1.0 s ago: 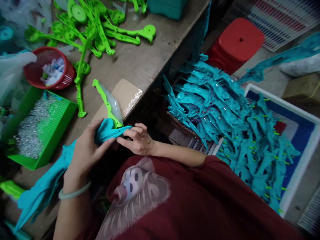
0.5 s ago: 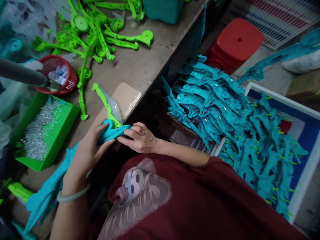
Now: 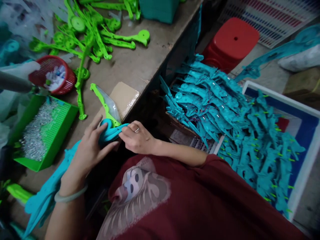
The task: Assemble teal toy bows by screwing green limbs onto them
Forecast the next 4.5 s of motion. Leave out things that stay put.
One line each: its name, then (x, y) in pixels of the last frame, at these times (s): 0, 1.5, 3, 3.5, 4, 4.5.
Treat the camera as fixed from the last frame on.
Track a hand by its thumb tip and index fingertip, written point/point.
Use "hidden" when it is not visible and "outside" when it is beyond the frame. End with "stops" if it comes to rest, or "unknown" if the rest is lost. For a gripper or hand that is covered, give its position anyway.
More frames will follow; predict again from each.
teal toy bow with green limbs: (71, 153) (18, 188) (72, 161) (73, 163) (70, 162) (68, 162)
gray electric screwdriver: (13, 82) outside outside outside outside outside
left hand: (116, 141)/(109, 123) (59, 164)/(55, 153) (90, 169)/(91, 156) (89, 170)/(95, 160) (85, 169)/(90, 158) (84, 170)/(86, 157)
right hand: (127, 137)/(122, 136) outside outside unknown

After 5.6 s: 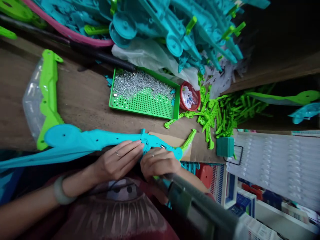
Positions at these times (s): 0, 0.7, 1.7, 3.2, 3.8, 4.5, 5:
teal toy bow with green limbs: (138, 139) (150, 150) (145, 133) (145, 136) (142, 143) (145, 146) (147, 146)
gray electric screwdriver: (200, 210) (265, 102) (210, 82) (251, 117) (215, 84) (250, 169) (223, 172)
right hand: (164, 192)/(155, 183) (228, 96)/(232, 86) (185, 81)/(188, 78) (200, 119)/(197, 105) (186, 83)/(186, 79) (206, 163)/(213, 147) (184, 159)/(182, 148)

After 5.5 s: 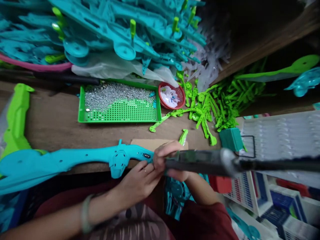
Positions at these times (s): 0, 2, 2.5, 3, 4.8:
teal toy bow with green limbs: (118, 158) (120, 167) (122, 161) (117, 155) (113, 159)
left hand: (155, 177)/(161, 174) (145, 152)/(145, 157) (150, 155)/(147, 158) (143, 165)/(143, 159) (159, 173)/(164, 165)

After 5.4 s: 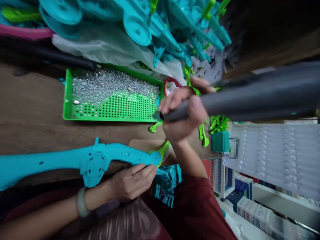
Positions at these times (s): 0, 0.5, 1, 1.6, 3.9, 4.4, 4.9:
teal toy bow with green limbs: (94, 161) (104, 165) (97, 162) (95, 156) (130, 190) (132, 207) (119, 199)
gray electric screwdriver: (250, 97) (226, 184) (249, 120) (193, 75) (225, 232) (191, 110) (205, 65)
left hand: (149, 184)/(155, 176) (149, 183)/(153, 179) (154, 179)/(159, 172) (154, 180)/(160, 169) (156, 171)/(166, 164) (153, 192)/(153, 186) (161, 193)/(156, 192)
right hand: (188, 102)/(193, 90) (182, 173)/(188, 158) (187, 122)/(183, 100) (151, 75)/(157, 69) (182, 211)/(184, 197) (195, 173)/(192, 137) (165, 187)/(161, 169)

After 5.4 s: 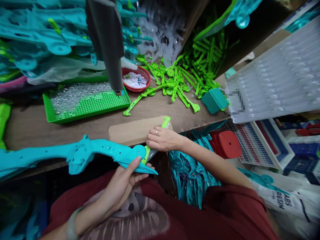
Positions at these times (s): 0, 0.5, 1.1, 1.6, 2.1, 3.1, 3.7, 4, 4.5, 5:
teal toy bow with green limbs: (81, 153) (83, 157) (89, 139) (107, 138) (75, 139) outside outside outside outside outside
left hand: (143, 157)/(145, 156) (138, 169)/(144, 174) (132, 159)/(135, 158) (60, 181)/(70, 170) (27, 188)/(38, 179) (55, 190)/(53, 191) (60, 192)/(56, 195) (56, 199)/(52, 202) (57, 196)/(50, 200) (53, 195)/(56, 202)
right hand: (149, 147)/(149, 143) (140, 127)/(140, 127) (152, 154)/(153, 153) (167, 127)/(161, 124) (51, 174)/(41, 152) (55, 195)/(37, 165) (6, 192)/(21, 164) (12, 159)/(23, 133) (63, 195)/(24, 173) (62, 200)/(48, 192)

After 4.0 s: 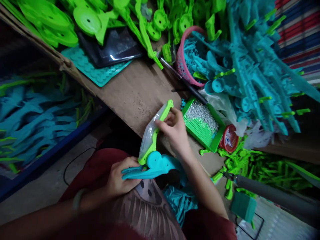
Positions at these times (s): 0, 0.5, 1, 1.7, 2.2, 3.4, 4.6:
teal toy bow with green limbs: (178, 167) (182, 162) (180, 161) (182, 162) (182, 164) (185, 164) (187, 165)
left hand: (143, 172)/(139, 172) (140, 167)/(136, 166) (142, 166)/(138, 172) (142, 167)/(135, 164) (143, 173)/(137, 163) (147, 174)/(151, 171) (147, 172)/(148, 165)
right hand: (152, 122)/(165, 107) (146, 174)/(154, 143) (146, 179)/(147, 166) (147, 175)/(148, 162) (148, 177)/(149, 161) (152, 183)/(155, 175) (158, 180)/(158, 174)

